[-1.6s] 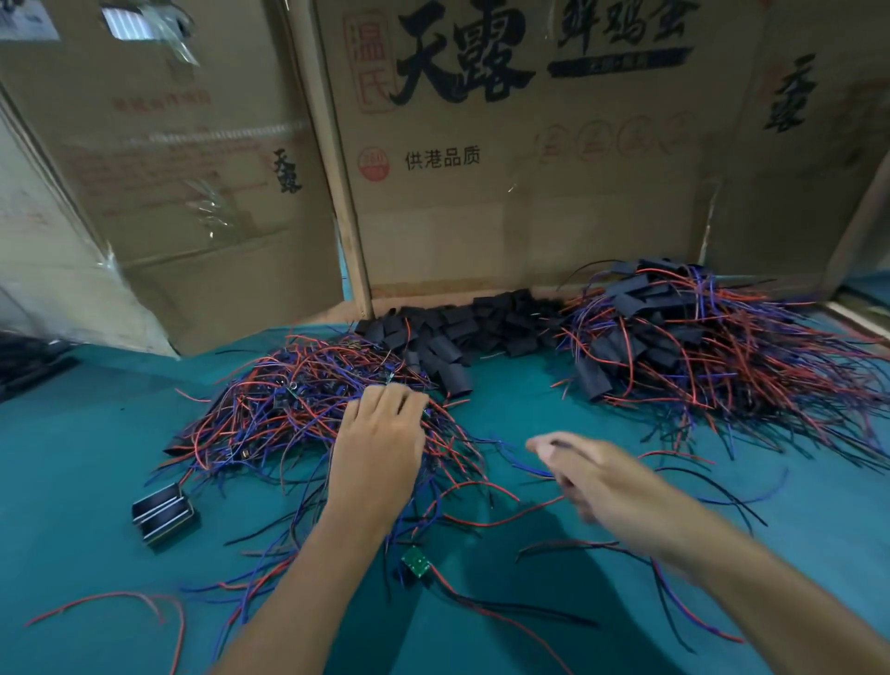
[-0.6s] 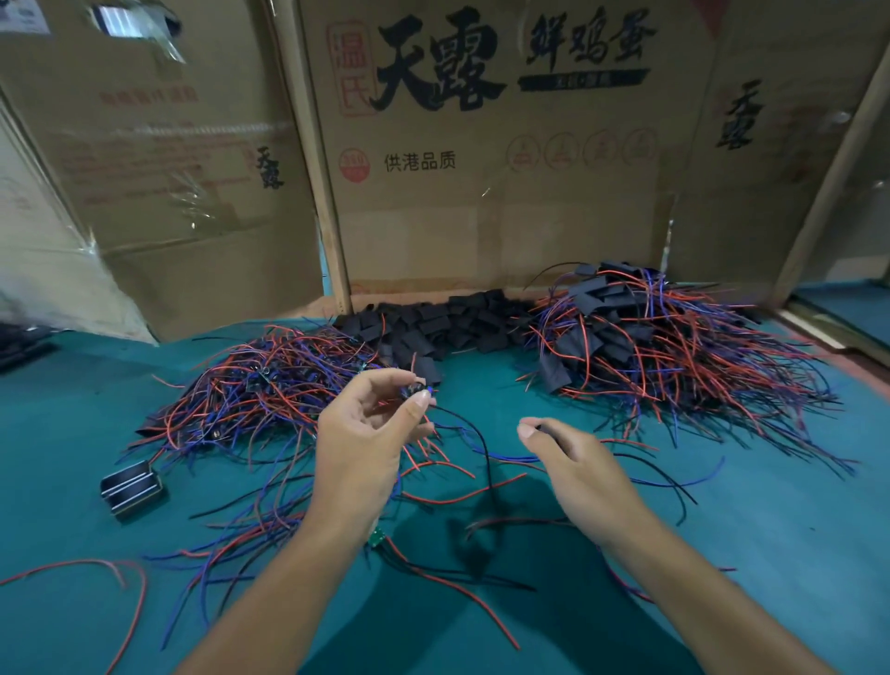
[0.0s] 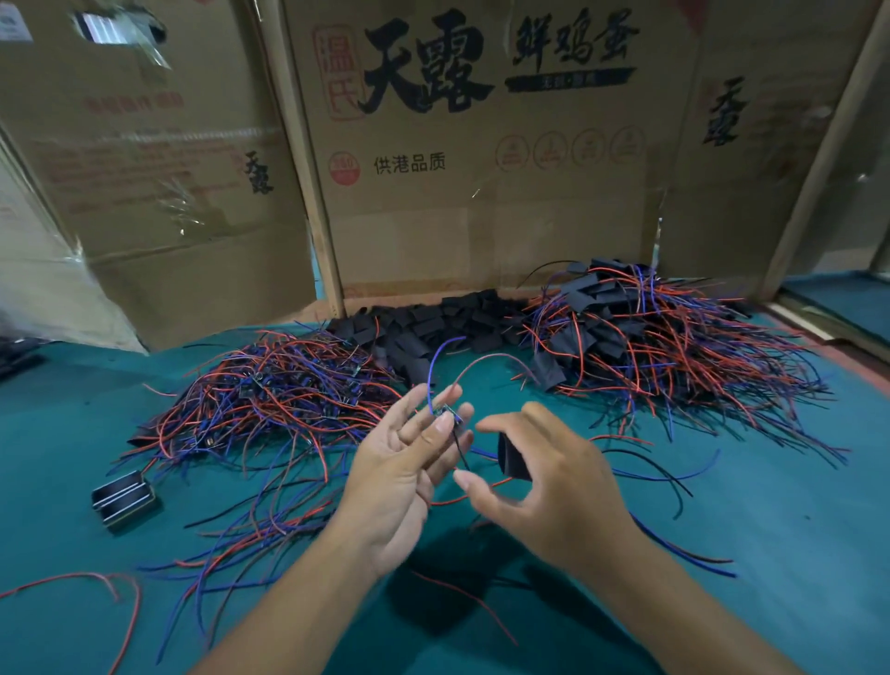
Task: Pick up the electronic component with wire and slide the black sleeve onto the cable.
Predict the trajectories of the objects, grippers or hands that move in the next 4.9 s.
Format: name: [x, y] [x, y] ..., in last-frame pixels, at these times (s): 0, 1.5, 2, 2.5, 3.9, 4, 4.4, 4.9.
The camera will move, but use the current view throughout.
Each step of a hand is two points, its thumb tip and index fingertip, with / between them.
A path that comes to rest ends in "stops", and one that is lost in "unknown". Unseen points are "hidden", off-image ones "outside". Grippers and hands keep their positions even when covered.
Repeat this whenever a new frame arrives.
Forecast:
black heat-shrink sleeve: [513, 455] [555, 438] [559, 443] [543, 446] [543, 462] [546, 461] [528, 481] [535, 472]
small circuit board with wires: [444, 416] [448, 459] [420, 448] [420, 446] [462, 479] [457, 467] [491, 474] [502, 467]
left hand: [446, 421]/[433, 386] [468, 456]/[465, 460] [447, 441]/[445, 470] [440, 435]/[441, 469] [474, 490]/[471, 486] [471, 470]/[476, 472] [508, 479]/[490, 474] [497, 452]/[490, 461]
right hand: [459, 471]/[477, 433] [516, 417]/[506, 429] [524, 456]/[516, 404] [502, 469]/[488, 420] [516, 467]/[498, 423] [512, 476]/[497, 410] [484, 496]/[474, 426] [494, 483]/[484, 393]

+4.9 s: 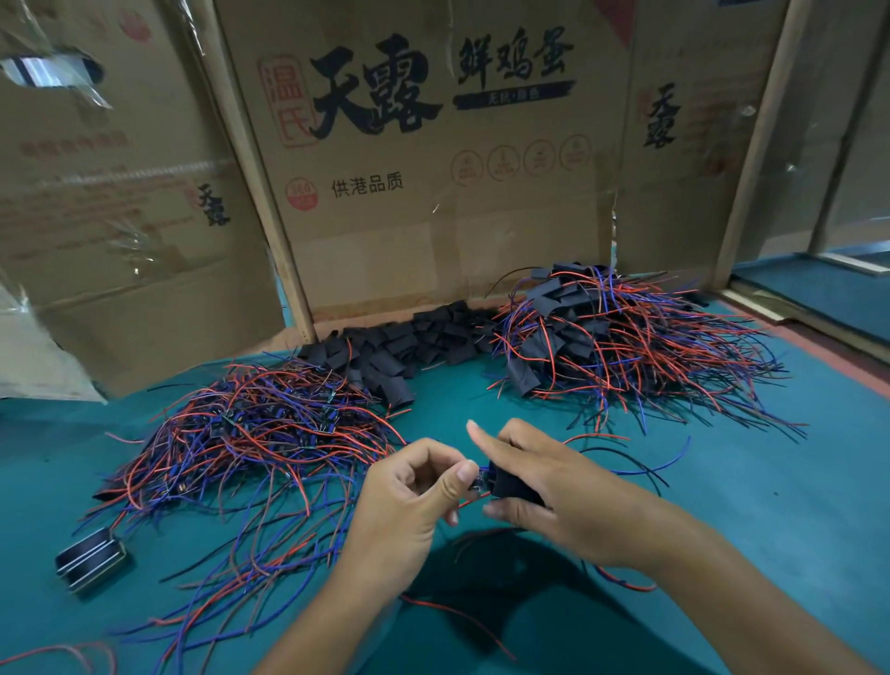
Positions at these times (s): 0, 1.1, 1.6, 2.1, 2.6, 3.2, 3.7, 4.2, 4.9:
black heat-shrink sleeve: [512, 483] [493, 491] [489, 489] [542, 273] [557, 267] stops
small circuit board with wires: [481, 480] [475, 490] [477, 487] [541, 273] hidden hidden hidden hidden hidden
black heat-shrink sleeve: hidden hidden hidden hidden hidden hidden [418, 438] [458, 422] [503, 389]
left hand: [474, 466]/[469, 475] [483, 485]/[471, 491] [460, 479]/[457, 486] [419, 452]/[414, 429] [411, 444]/[410, 438] [410, 442]/[409, 448] [437, 465]/[406, 413] [353, 404]/[356, 393] [334, 402]/[327, 397]
right hand: [474, 498]/[458, 408] [457, 506]/[441, 425] [481, 513]/[459, 465] [528, 274]/[534, 264] [421, 348]/[427, 346] [431, 344]/[434, 344] [434, 437]/[434, 452] [457, 419]/[437, 416] [494, 383]/[479, 380]

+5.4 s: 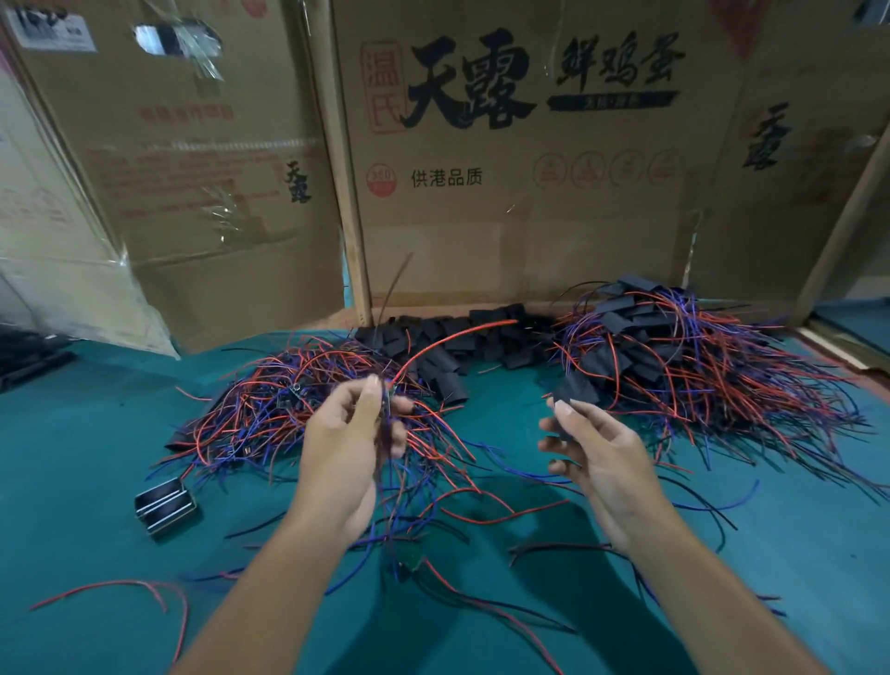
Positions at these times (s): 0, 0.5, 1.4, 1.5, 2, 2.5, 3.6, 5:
black heat-shrink sleeve: [563, 408] [541, 430] [465, 493] [461, 496] [477, 482] [452, 509] [496, 443] [487, 454]
small circuit board with wires: [385, 411] [383, 428] [328, 406] [328, 407] [326, 409] [323, 412] [465, 432] [475, 455]
left hand: [375, 382]/[390, 395] [387, 407]/[395, 405] [323, 378]/[329, 394] [322, 378]/[327, 396] [323, 381]/[327, 396] [320, 386]/[323, 397] [454, 422]/[456, 421] [470, 455]/[465, 450]
right hand: [556, 409]/[551, 408] [537, 428]/[527, 424] [459, 518]/[445, 477] [459, 521]/[440, 477] [470, 509]/[457, 474] [452, 532]/[429, 487] [483, 465]/[482, 424] [482, 469]/[482, 429]

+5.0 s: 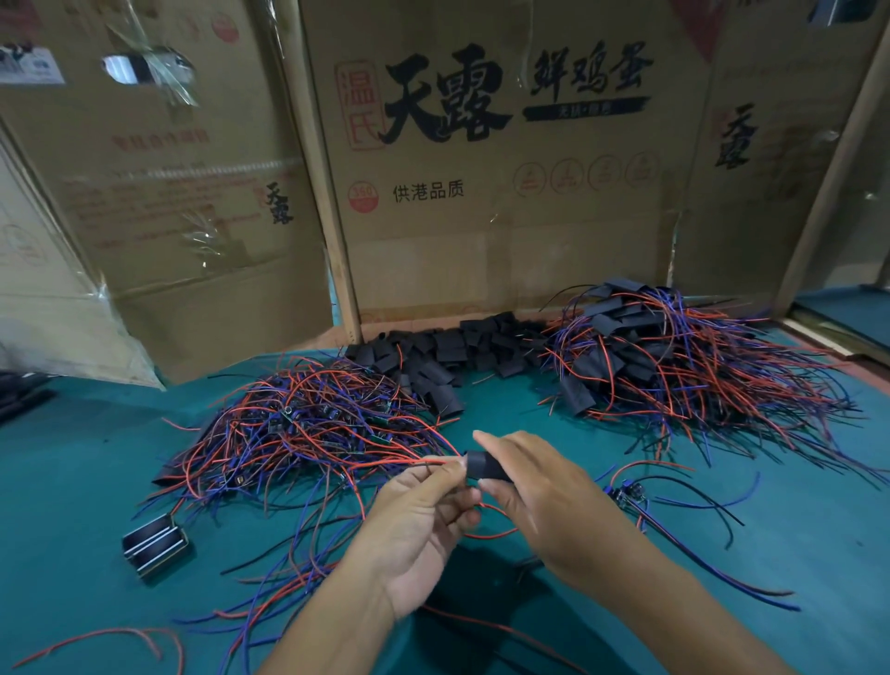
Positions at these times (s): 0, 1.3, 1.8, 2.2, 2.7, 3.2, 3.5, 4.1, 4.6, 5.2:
black heat-shrink sleeve: [487, 466] hidden [625, 284] stops
black heat-shrink sleeve: hidden hidden hidden [490, 394] [533, 465] [529, 471] [532, 466] [531, 467] [529, 467] [561, 439]
small circuit board with wires: hidden hidden hidden hidden hidden [288, 396] [352, 420] [382, 441] [337, 441] [408, 423]
left hand: [470, 468]/[464, 463] [443, 454]/[453, 463] [440, 454]/[452, 458] [414, 447]/[423, 454] [296, 416]/[262, 396] [323, 399]/[290, 388] [351, 399]/[355, 408] [413, 446]/[393, 422] [379, 407]/[365, 387] [397, 474]/[421, 419]
right hand: [482, 481]/[480, 440] [572, 281]/[574, 287] [424, 375]/[445, 366] [469, 406]/[476, 391] [515, 481]/[527, 458] [513, 483]/[525, 464] [513, 478]/[523, 460] [514, 483]/[526, 464] [511, 482]/[523, 461] [543, 450]/[552, 432]

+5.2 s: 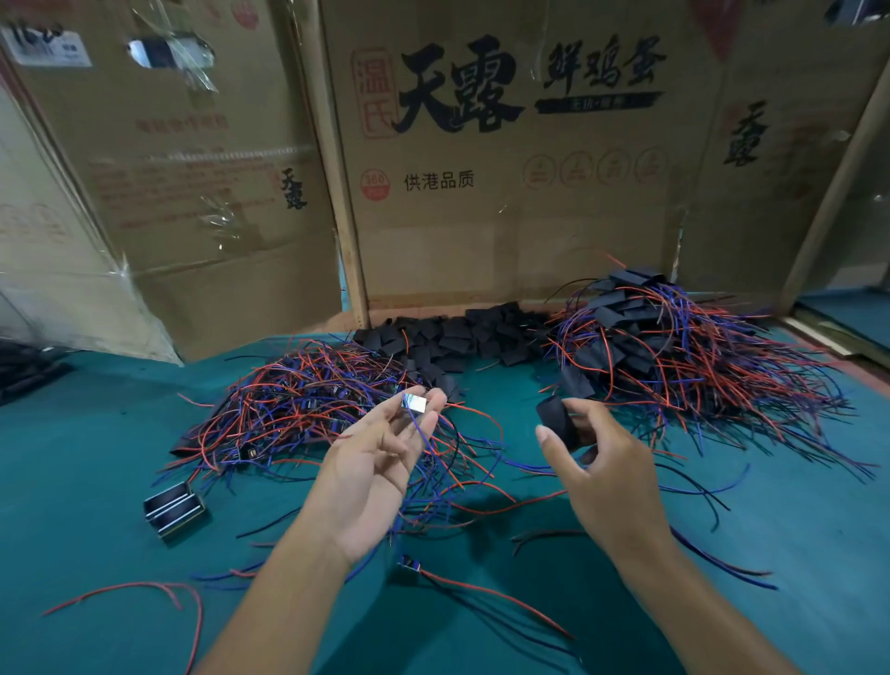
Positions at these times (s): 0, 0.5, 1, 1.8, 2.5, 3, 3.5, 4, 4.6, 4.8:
black heat-shrink sleeve: [559, 423] [550, 427] [549, 429] [547, 432] [548, 433] [547, 433] [540, 420] [444, 512] [519, 457] [510, 473]
small circuit board with wires: [414, 404] [432, 411] [434, 414] [434, 431] [412, 425] [390, 420] [388, 399] [383, 405] [458, 447] [457, 447]
left hand: [403, 451]/[427, 401] [440, 424]/[441, 395] [455, 433]/[452, 402] [467, 434]/[449, 416] [433, 420]/[429, 409] [378, 401]/[393, 398] [400, 397]/[400, 381] [389, 397]/[397, 381] [418, 436]/[414, 482] [461, 435]/[478, 437]
right hand: [542, 434]/[551, 417] [535, 438]/[542, 421] [531, 439]/[541, 423] [529, 443]/[539, 427] [530, 443]/[537, 428] [530, 444]/[538, 427] [528, 438]/[529, 421] [445, 536]/[432, 506] [513, 460]/[497, 463] [512, 487]/[501, 484]

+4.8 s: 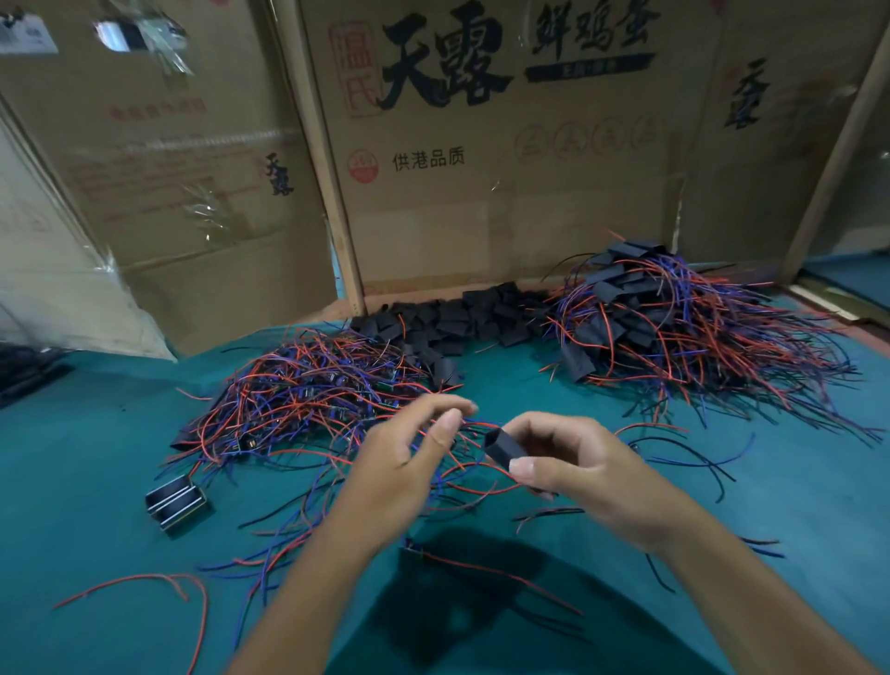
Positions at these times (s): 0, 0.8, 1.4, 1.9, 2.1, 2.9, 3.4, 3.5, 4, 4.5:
black heat-shrink sleeve: [508, 452] [534, 411] [508, 436] [529, 443] [520, 458] [506, 461] [514, 449] [518, 451] [509, 461] [518, 454]
small circuit board with wires: [453, 429] [408, 412] [445, 433] [437, 462] [452, 463] [472, 458] [488, 450] [491, 450] [482, 455] [482, 452]
left hand: [457, 416]/[475, 418] [430, 396]/[434, 424] [467, 437]/[468, 420] [460, 476]/[448, 455] [468, 469]/[475, 444] [461, 466]/[470, 446] [480, 452]/[477, 445] [476, 446]/[477, 450] [468, 441]/[470, 455] [474, 452]/[469, 469]
right hand: [509, 466]/[499, 464] [522, 434]/[519, 395] [491, 452]/[487, 425] [515, 459]/[510, 431] [506, 475]/[501, 439] [494, 474]/[486, 454] [511, 445]/[518, 465] [515, 439]/[518, 458] [508, 455]/[491, 445] [511, 468]/[491, 431]

